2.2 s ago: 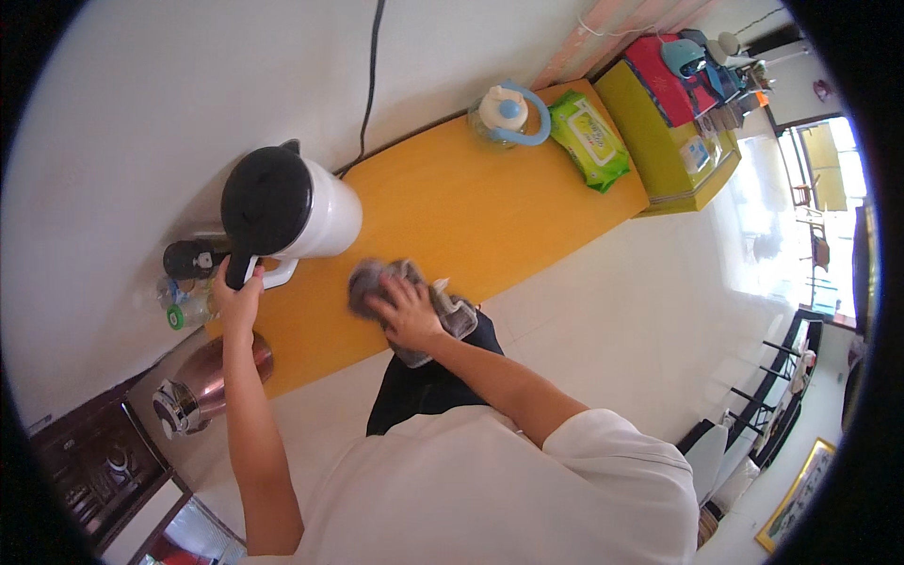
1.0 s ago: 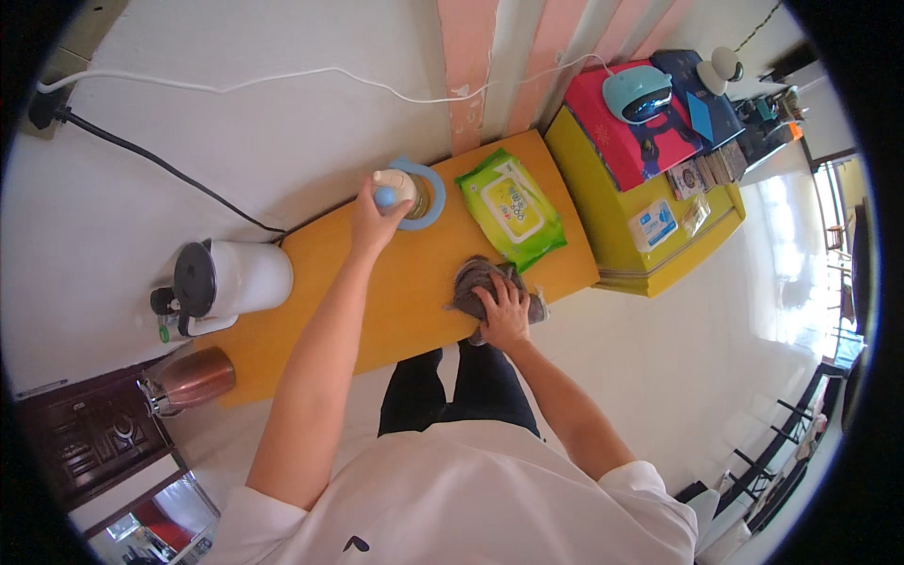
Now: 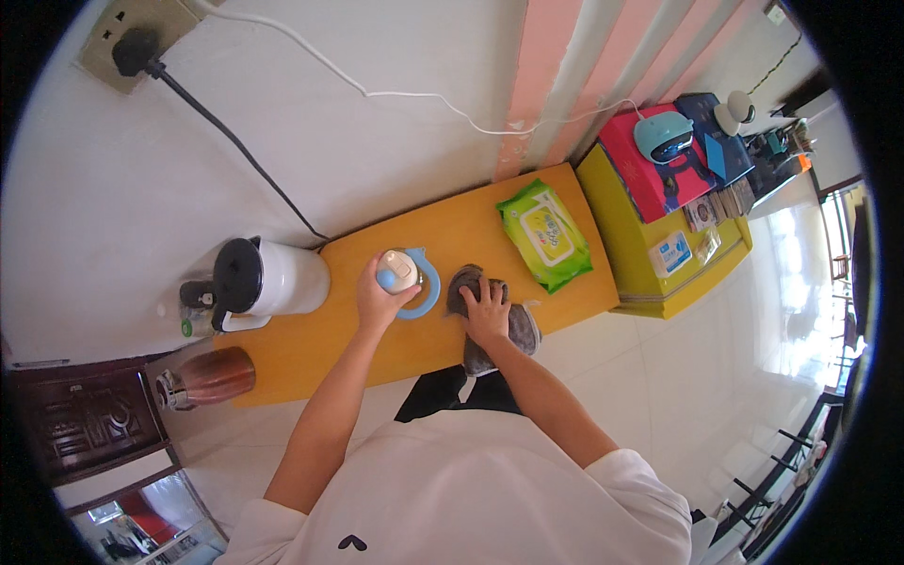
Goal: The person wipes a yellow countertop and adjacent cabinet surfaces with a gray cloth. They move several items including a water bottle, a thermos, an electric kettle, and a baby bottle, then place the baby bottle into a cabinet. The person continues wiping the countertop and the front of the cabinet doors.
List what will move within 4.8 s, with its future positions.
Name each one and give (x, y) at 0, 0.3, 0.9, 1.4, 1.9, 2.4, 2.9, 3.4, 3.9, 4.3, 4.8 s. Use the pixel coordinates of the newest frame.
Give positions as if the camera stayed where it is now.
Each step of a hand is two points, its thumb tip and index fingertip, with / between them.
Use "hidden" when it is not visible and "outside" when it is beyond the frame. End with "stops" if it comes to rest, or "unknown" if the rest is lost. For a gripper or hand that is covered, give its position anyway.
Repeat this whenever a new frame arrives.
gray cloth: (490, 318) (477, 311) (433, 282) (426, 278) (427, 314) (439, 320) (422, 322) (434, 332) (438, 267) stops
clear baby bottle with blue handle: (403, 280) (396, 280) (399, 272) (368, 282) (369, 282) (370, 341) (351, 362) (356, 309) (358, 354) (401, 426) (454, 448)
left hand: (417, 287)/(383, 255) (412, 298)/(380, 262) (408, 291)/(380, 259) (352, 294)/(343, 275) (345, 302)/(335, 280) (353, 368)/(344, 296) (310, 324)/(345, 292) (337, 341)/(291, 297) (356, 383)/(311, 343) (396, 449)/(367, 412) (452, 465)/(439, 441)
right hand: (466, 320)/(464, 288) (466, 300)/(473, 266) (419, 301)/(427, 264) (414, 301)/(425, 258) (424, 295)/(422, 270) (411, 326)/(394, 283) (402, 369)/(383, 306) (419, 309)/(424, 280) (353, 373)/(371, 318) (394, 433)/(402, 399) (461, 453)/(479, 428)

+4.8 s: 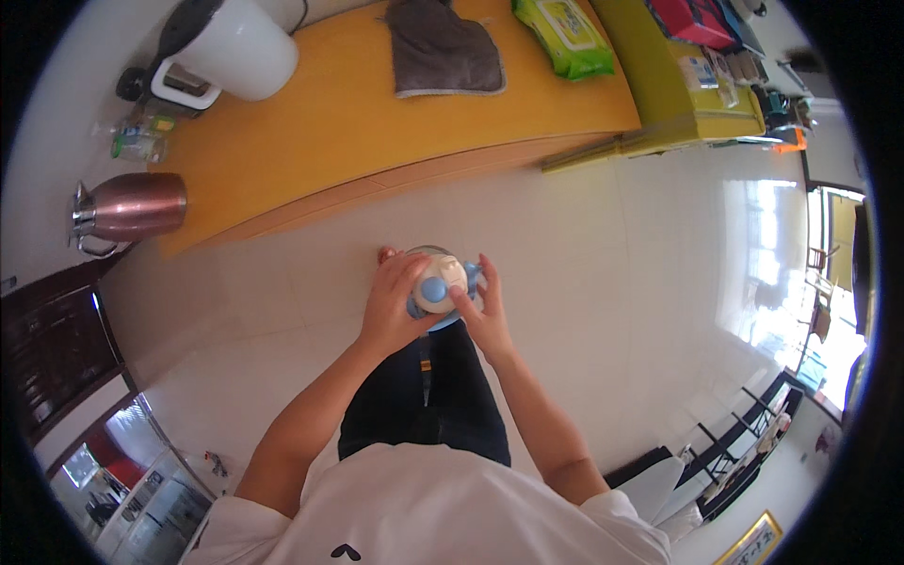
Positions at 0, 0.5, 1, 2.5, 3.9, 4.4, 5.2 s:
clear baby bottle with blue handle: (441, 287) (422, 241) (412, 232) (333, 237) (331, 226) (330, 220) (330, 187)
orange cabinet door: hidden (434, 184) (419, 185) (440, 205) (426, 217) stops
left hand: (441, 307)/(426, 257) (423, 258)/(409, 216) (410, 250)/(398, 207) (329, 243)/(306, 229) (321, 225)/(333, 234) (321, 217)/(326, 225) (338, 191)/(310, 188)
right hand: (455, 284)/(476, 257) (464, 215)/(480, 213) (452, 162)/(469, 171) (458, 200)/(476, 199) (460, 214)/(473, 208) stops

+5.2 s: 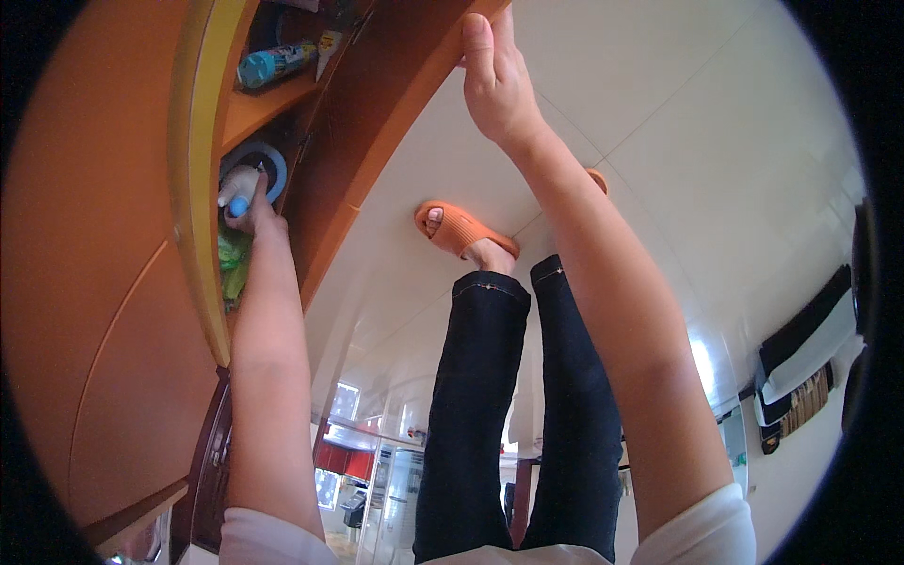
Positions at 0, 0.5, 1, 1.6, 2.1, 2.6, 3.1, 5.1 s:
orange cabinet door: (374, 120) (367, 117) (267, 121) (77, 109) hidden hidden hidden hidden
left hand: (262, 176)/(234, 208) (256, 214)/(239, 216) (256, 315)/(283, 257) (246, 382)/(266, 340) unknown
right hand: (472, 15)/outside (468, 11)/outside outside (447, 433)/(400, 335) unknown

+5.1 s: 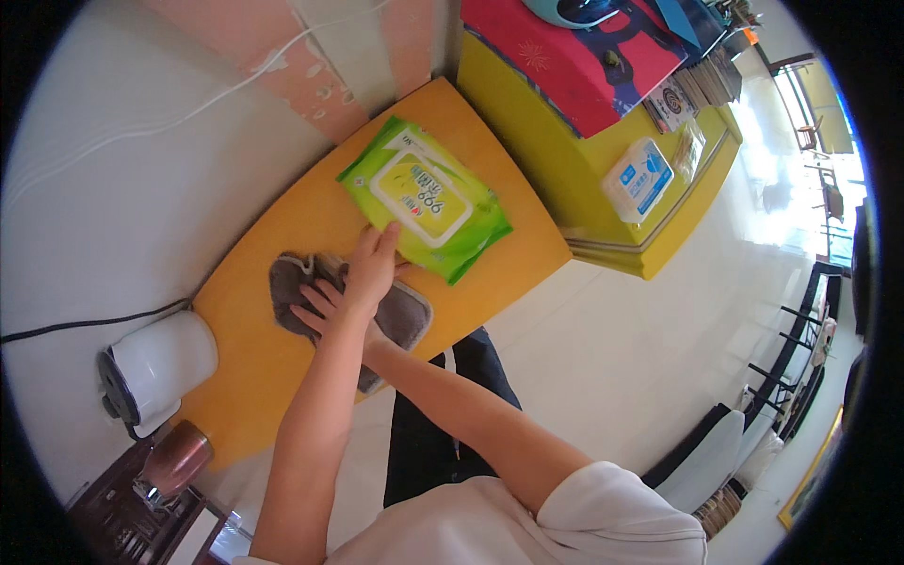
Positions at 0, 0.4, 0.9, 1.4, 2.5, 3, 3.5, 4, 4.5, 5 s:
gray cloth: (346, 314) (492, 242) (345, 300) (479, 172) (467, 175) (418, 337) (392, 336) (470, 291) (422, 292) (477, 279)
green pack of wet wipes: (424, 198) (278, 316) (269, 353) (269, 352) (265, 352) (379, 236) (454, 160) stops
left hand: (396, 220)/(403, 230) (242, 352)/(251, 344) (248, 383)/(258, 366) (248, 383)/(257, 366) (242, 381)/(246, 366) (295, 270)/(304, 260) (381, 195)/(382, 193) (356, 341)/(332, 321) (370, 370)/(336, 360) (498, 516)/(487, 514)
right hand: (315, 336)/(299, 306) (458, 248)/(463, 208) (300, 332)/(268, 304) (429, 156)/(429, 117) (421, 154)/(430, 114) (367, 354)/(350, 326) (354, 359)/(335, 331) (461, 341)/(439, 304) (421, 349)/(381, 340) (482, 320)/(447, 331)

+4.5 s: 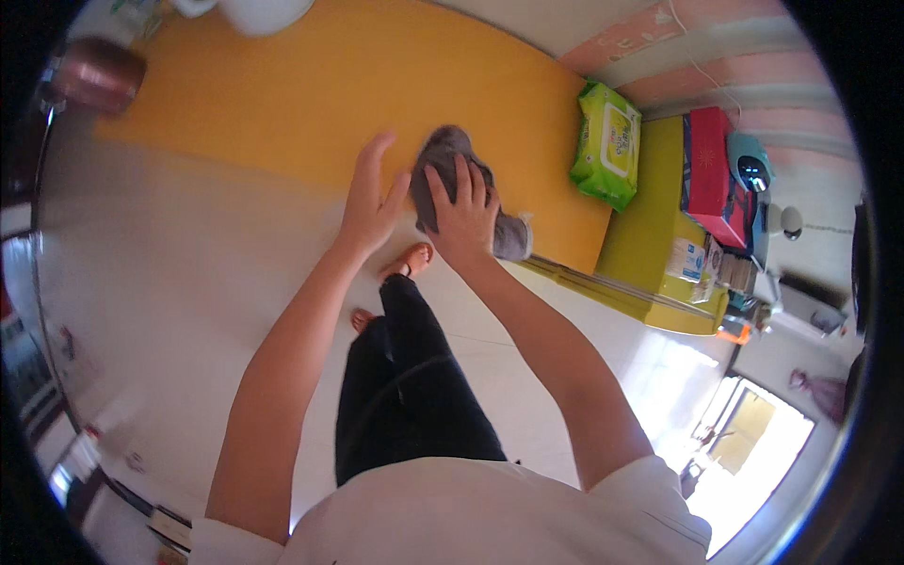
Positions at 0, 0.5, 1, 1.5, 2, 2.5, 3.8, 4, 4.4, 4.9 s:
gray cloth: (463, 191) (500, 237) (381, 204) (533, 263) (387, 252) (504, 272) (464, 232) (353, 199) (449, 229) (307, 189)
left hand: (402, 180)/(385, 140) (281, 456)/(273, 445) (383, 367)/(380, 351) (380, 396)/(379, 389) (399, 287)/(403, 271) (478, 265)/(477, 260) (482, 223)/(451, 221) (354, 172)/(316, 182) (471, 211)/(426, 215) (313, 171)/(285, 177)
right hand: (429, 221)/(426, 175) (493, 252)/(472, 228) (415, 209)/(380, 184) (537, 253)/(532, 224) (407, 265)/(413, 230) (467, 151)/(469, 108) (454, 161)/(455, 119) unknown

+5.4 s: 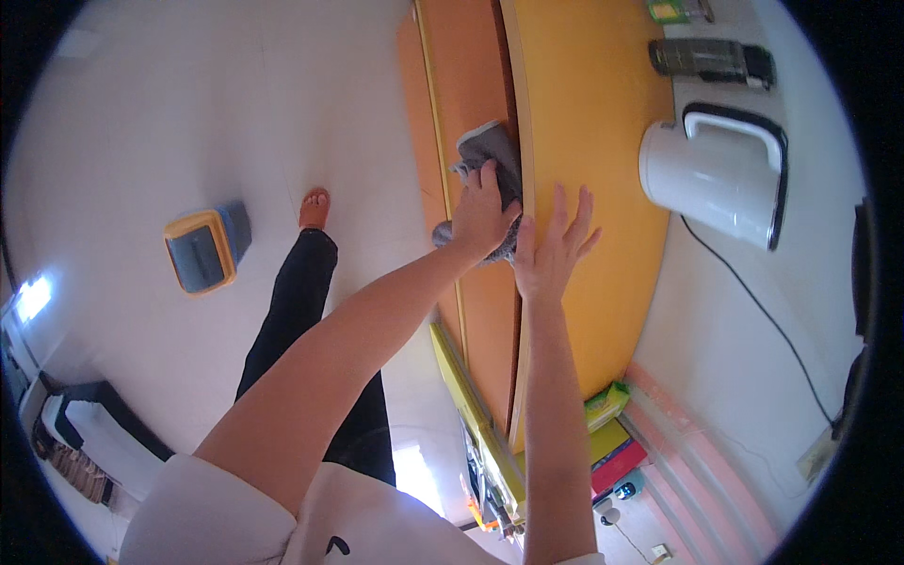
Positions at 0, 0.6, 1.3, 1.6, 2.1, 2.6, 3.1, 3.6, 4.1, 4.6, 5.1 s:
gray cloth: (484, 191) (458, 16) (475, 147) (485, 206) (474, 197) (456, 197) (452, 77) outside (423, 96) (462, 212) (416, 9)
left hand: (512, 199)/(486, 158) outside (500, 146)/(468, 109) (521, 209)/(482, 160) (494, 222)/(486, 176) (464, 204)/(467, 182) (469, 84)/(474, 53) outside (434, 84)/(435, 65) (473, 215)/(482, 178) outside
right hand: (527, 224)/(561, 193) (514, 181)/(547, 148) (515, 160)/(546, 129) (517, 147)/(558, 124) (496, 149)/(552, 116) (476, 159)/(528, 121) (497, 231)/(527, 182) (499, 237)/(529, 182) (497, 223)/(526, 181) (486, 288)/(518, 251) (505, 312)/(530, 275)

